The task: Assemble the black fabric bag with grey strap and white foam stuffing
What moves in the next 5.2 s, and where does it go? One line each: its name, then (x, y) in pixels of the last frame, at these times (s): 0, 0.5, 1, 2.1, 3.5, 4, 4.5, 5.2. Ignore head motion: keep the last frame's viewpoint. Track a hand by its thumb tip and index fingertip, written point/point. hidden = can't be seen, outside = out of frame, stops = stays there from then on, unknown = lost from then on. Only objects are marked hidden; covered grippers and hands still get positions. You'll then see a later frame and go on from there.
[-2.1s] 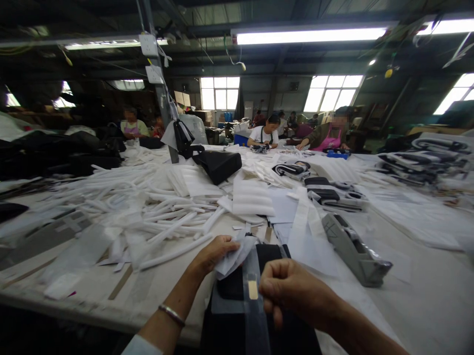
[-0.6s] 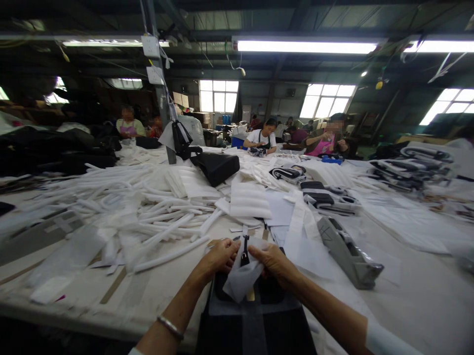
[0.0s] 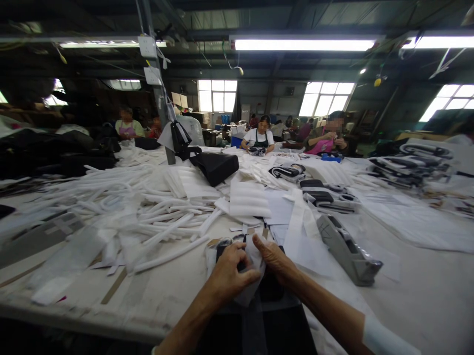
translucent white wrapping sheet: (250, 271) (252, 260) (253, 259) (263, 267) (253, 285) (243, 273) (237, 296) (235, 274)
translucent white wrapping sheet: hidden (273, 249) hidden (304, 239) stops
black tag with metal ring: (241, 264) hidden hidden (236, 268) hidden (235, 253) (234, 252) (233, 250)
left hand: (255, 273)/(248, 271) (243, 262)/(235, 269) (243, 262)/(235, 269) (282, 302)/(282, 301) (242, 231)/(234, 241) (231, 258)/(227, 272) (241, 239)/(241, 249) (226, 248)/(229, 251)
right hand: (253, 233)/(252, 255) (274, 223)/(278, 242) unknown

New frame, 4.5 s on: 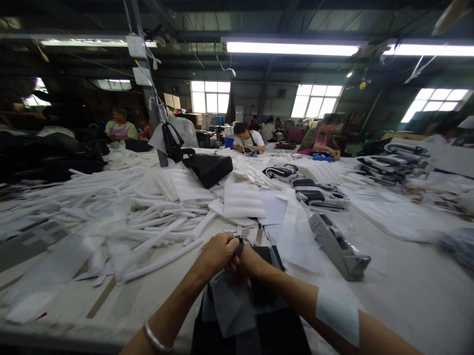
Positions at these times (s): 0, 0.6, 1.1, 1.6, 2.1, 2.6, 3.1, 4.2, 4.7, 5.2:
translucent white wrapping sheet: (232, 299) (229, 277) (232, 272) (236, 265) (234, 265) (230, 266) (231, 262) (230, 256) stops
black tag with metal ring: (228, 254) (227, 252) (228, 261) (232, 256) (234, 254) (224, 264) hidden (228, 259) stops
left hand: (235, 241)/(235, 251) (220, 251)/(223, 254) (222, 264)/(223, 271) (226, 261)/(227, 271) (229, 257)/(229, 263) (217, 267)/(218, 274) (216, 259)/(204, 241) (228, 266)/(225, 250) (226, 269)/(227, 250) (225, 268)/(230, 255)
right hand: (222, 259)/(229, 262) (240, 254)/(236, 253) (238, 247)/(235, 246) (238, 243)/(235, 242) (236, 246)/(234, 246) (235, 246)/(234, 247) unknown

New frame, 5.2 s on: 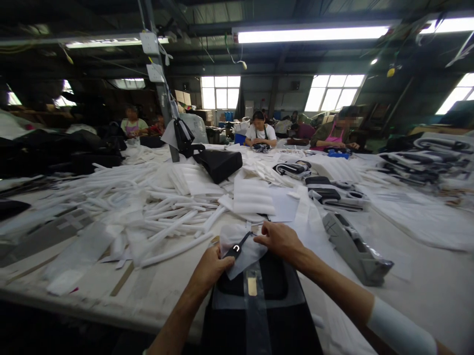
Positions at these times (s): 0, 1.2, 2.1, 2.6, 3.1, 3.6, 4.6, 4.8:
translucent white wrapping sheet: (241, 250) (232, 252) (228, 245) (232, 242) (227, 245) (231, 243) (229, 246) (229, 249)
left hand: (234, 262)/(239, 250) (231, 253)/(227, 266) (229, 253)/(229, 259) (233, 258)/(235, 253) (235, 257)/(234, 250) (231, 251)/(229, 248) (224, 255)/(230, 247) (226, 255)/(230, 251)
right hand: (254, 242)/(258, 239) (237, 261)/(238, 252) (235, 250)/(228, 253) (232, 258)/(231, 258) (231, 249)/(233, 250) (248, 243)/(247, 240) (232, 251)/(229, 246) (235, 246)/(232, 247)

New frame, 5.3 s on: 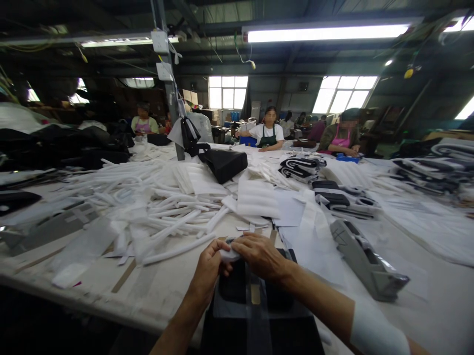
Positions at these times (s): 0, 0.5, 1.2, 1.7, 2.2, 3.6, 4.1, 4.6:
translucent white wrapping sheet: (229, 254) (230, 260) (239, 254) (237, 257) (239, 258) hidden (235, 255) (231, 259)
left hand: (225, 255)/(226, 250) (222, 258)/(221, 254) (237, 251)/(228, 258) (237, 250)/(226, 256) (238, 252)/(228, 258) (241, 253)/(243, 252) (242, 251)/(228, 252) (242, 254)/(235, 250)
right hand: (237, 251)/(232, 251) (241, 251)/(234, 252) (264, 240)/(260, 245) (252, 243)/(254, 250) (240, 251)/(240, 242) (226, 268)/(226, 273) (241, 254)/(233, 242) (239, 246)/(234, 246)

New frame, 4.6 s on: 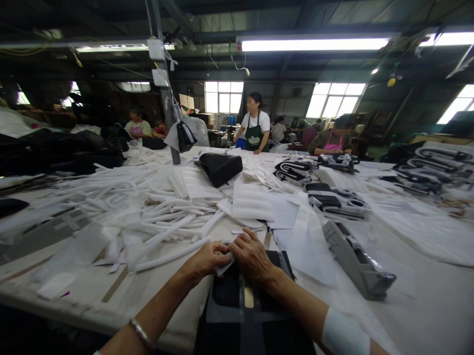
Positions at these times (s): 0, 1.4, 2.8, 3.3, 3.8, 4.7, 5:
translucent white wrapping sheet: (225, 263) (228, 259) (235, 244) (231, 250) (240, 241) stops
left hand: (236, 258)/(229, 253) (245, 251)/(239, 242) (241, 240)/(239, 243) (246, 240)/(236, 239) (244, 245)/(236, 246) (236, 238)/(236, 245) (236, 238)/(239, 238)
right hand: (233, 249)/(229, 250) (219, 258)/(224, 264) (248, 242)/(241, 234) (240, 239)/(240, 240) (249, 243)/(238, 231) (241, 239)/(241, 239) (244, 239)/(242, 237)

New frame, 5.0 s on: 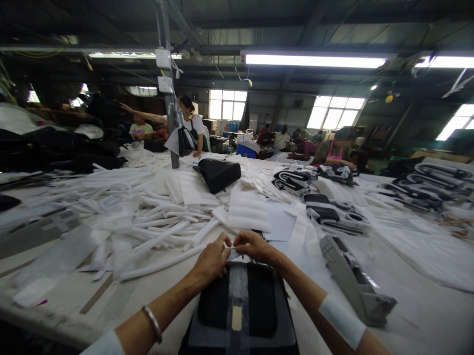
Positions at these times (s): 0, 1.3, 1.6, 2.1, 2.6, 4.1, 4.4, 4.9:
translucent white wrapping sheet: (232, 253) (234, 254) (232, 255) (235, 252) (221, 279) (219, 284) (219, 285) (223, 281)
left hand: (229, 249)/(232, 249) (232, 258)/(231, 259) (232, 256)/(230, 260) (235, 253)/(230, 261) (241, 254)/(235, 260) (237, 261)/(233, 267) stops
right hand: (237, 251)/(235, 248) (236, 260)/(235, 256) (234, 259)/(232, 255) (241, 253)/(239, 253) (379, 263)/(379, 271) (410, 316)/(418, 329) (302, 260)/(303, 266) (237, 258)/(240, 249)

